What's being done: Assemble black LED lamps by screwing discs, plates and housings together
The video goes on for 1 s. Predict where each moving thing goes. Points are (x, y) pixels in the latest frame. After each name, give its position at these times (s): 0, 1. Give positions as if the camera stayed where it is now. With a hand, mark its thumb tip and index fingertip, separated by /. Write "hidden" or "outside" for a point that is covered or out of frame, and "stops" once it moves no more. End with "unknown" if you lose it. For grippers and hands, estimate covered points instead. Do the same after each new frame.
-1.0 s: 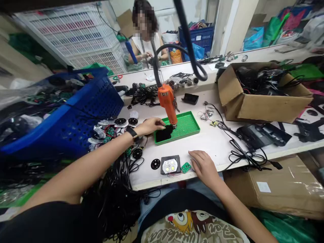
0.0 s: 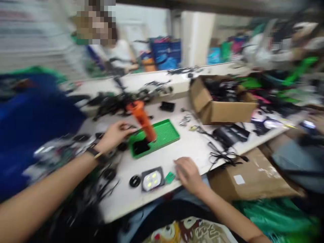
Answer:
black round disc: (125, 127) (135, 193)
left hand: (143, 128)/(139, 129) (143, 198)/(135, 184)
right hand: (177, 170)/(171, 165) (151, 165)/(156, 157)

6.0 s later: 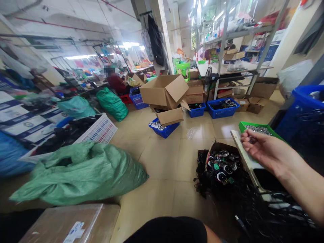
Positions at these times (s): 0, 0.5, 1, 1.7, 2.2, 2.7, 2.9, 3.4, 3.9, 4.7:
handful of small silver screws: (252, 139) outside hidden hidden hidden hidden hidden hidden hidden hidden
right hand: (246, 134)/(247, 132) outside unknown

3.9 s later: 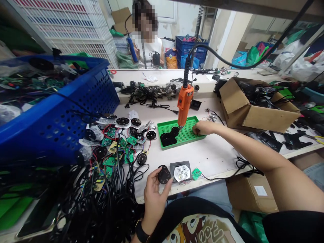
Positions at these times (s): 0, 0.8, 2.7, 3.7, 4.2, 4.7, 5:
orange electric screwdriver: (184, 105) (184, 105) (192, 105) (206, 148) (206, 148) (210, 142) (217, 120)
black round disc: (164, 175) (164, 175) (166, 173) (183, 171) stops
left hand: (170, 179)/(160, 170) (169, 178)/(159, 170) (171, 176)/(163, 169) (190, 175)/(184, 165) stops
right hand: (193, 135)/(196, 134) (185, 120)/(186, 118) (177, 109)/(179, 104) (187, 157)/(187, 146) (182, 160)/(185, 149) (179, 163)/(179, 151) (187, 140)/(190, 125)

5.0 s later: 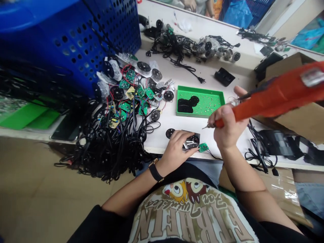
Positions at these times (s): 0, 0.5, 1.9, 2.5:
orange electric screwdriver: (271, 97) (249, 74) stops
white LED plate with green circuit board and cord: (190, 142) (190, 142) hidden (163, 78)
black round disc: (192, 139) (192, 140) hidden (166, 75)
right hand: (220, 108)/(228, 92) (218, 136)/(231, 120) (221, 185)/(198, 155) (127, 207)/(120, 169)

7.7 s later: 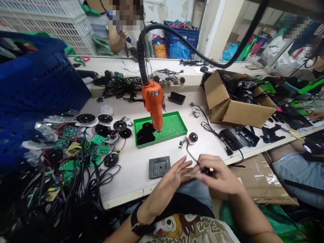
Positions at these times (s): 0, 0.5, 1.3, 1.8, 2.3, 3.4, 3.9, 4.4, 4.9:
LED plate with black disc, yellow board and cord: (192, 138) (187, 160) (167, 164) (161, 165) (160, 164) (160, 162) (159, 171) (157, 174) (157, 174)
left hand: (179, 171)/(186, 157) (180, 176)/(186, 173) (147, 187)/(143, 155) (103, 195)/(138, 167) (119, 196)/(143, 195) (192, 156)/(188, 143) (162, 180)/(155, 170) (159, 183)/(152, 171) (158, 184)/(152, 171)
right hand: (196, 181)/(192, 177) (187, 166)/(184, 150) (166, 177)/(162, 155) (163, 171)/(156, 154) (163, 171)/(154, 151) (152, 178)/(152, 158) (158, 173)/(158, 160) (156, 176)/(155, 158) (154, 184)/(153, 162)

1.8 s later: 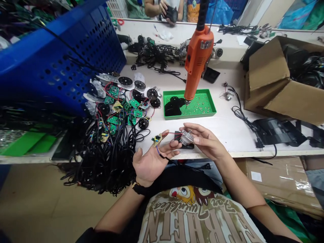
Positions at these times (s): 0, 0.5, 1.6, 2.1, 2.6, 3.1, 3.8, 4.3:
LED plate with black disc, yellow board and cord: (186, 138) (186, 136) (183, 135) (183, 142) (182, 144) (182, 144) (177, 151) (180, 143)
left hand: (142, 146)/(167, 133) (154, 150)/(171, 156) (219, 136)/(214, 123) (189, 149)/(180, 140) (185, 151)/(177, 140) (184, 152)/(178, 140) (181, 152)/(180, 145) (183, 149)/(176, 139)
right hand: (192, 141)/(185, 125) (193, 141)/(184, 122) (177, 146)/(178, 129) (187, 141)/(187, 130) (184, 143)/(185, 128) (184, 150)/(183, 131) (180, 152)/(174, 128) (184, 153)/(179, 129)

